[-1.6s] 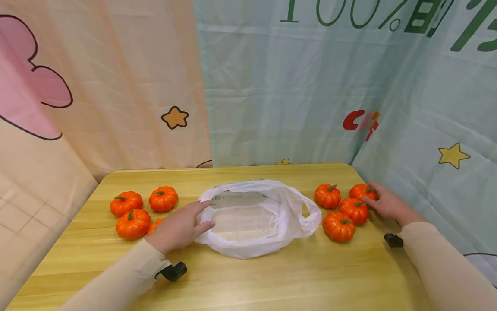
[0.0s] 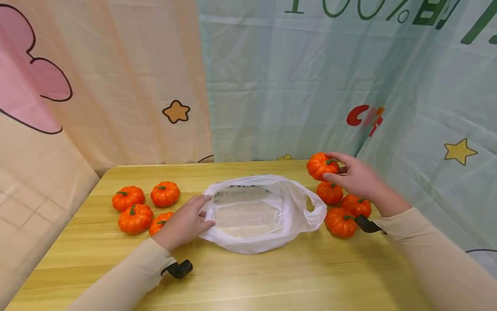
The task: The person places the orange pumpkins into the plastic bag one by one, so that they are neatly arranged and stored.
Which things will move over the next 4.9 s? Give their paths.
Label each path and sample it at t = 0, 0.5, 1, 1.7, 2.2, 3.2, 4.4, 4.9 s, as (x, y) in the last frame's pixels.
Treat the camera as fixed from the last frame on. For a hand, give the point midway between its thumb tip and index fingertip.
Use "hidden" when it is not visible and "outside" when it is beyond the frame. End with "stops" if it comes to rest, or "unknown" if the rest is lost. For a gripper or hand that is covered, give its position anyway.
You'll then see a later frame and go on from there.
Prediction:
small orange pumpkin: (322, 167) (266, 179) (236, 201) (227, 206) stops
right hand: (322, 165) (266, 179) (232, 201) (225, 204) (221, 206) (285, 187) (353, 202) (352, 206)

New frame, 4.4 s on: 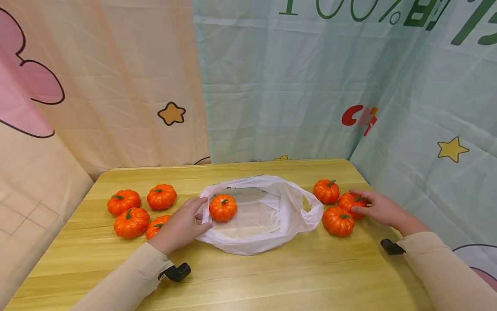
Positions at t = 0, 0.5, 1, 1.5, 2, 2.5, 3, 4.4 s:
small orange pumpkin: (352, 205) (352, 204) (352, 204) (352, 203) (355, 190) (319, 174) (265, 190) (253, 207)
right hand: (350, 201) (349, 205) (349, 204) (349, 204) (352, 189) (317, 175) (260, 192) (250, 204)

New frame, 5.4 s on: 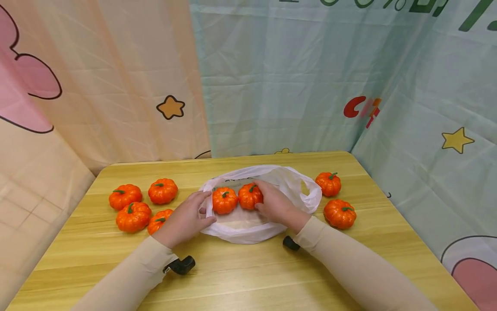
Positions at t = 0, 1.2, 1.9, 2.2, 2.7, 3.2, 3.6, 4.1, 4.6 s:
right hand: (253, 194) (327, 195) (334, 214) stops

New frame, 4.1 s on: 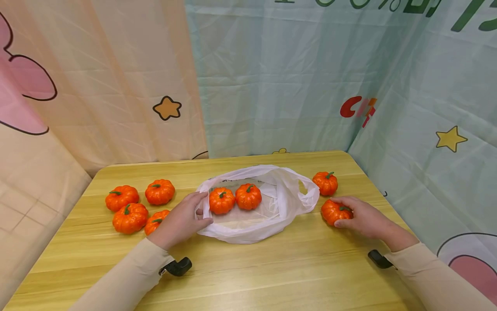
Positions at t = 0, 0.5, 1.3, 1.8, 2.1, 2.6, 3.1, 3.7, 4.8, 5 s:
small orange pumpkin: (336, 213) (338, 207) (293, 168) (255, 196) (263, 198) (277, 192) (279, 193) (279, 199) stops
right hand: (331, 214) (334, 207) (290, 170) (250, 196) (258, 198) (272, 194) (275, 196) stops

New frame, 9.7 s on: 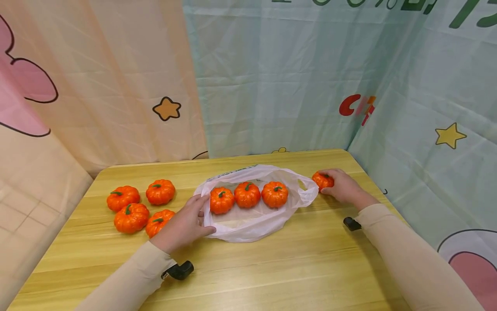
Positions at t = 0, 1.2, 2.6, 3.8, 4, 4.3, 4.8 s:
small orange pumpkin: (323, 181) (258, 178) (226, 220) stops
right hand: (320, 182) (256, 185) (224, 224) (221, 223) (221, 223) (220, 223) (224, 215)

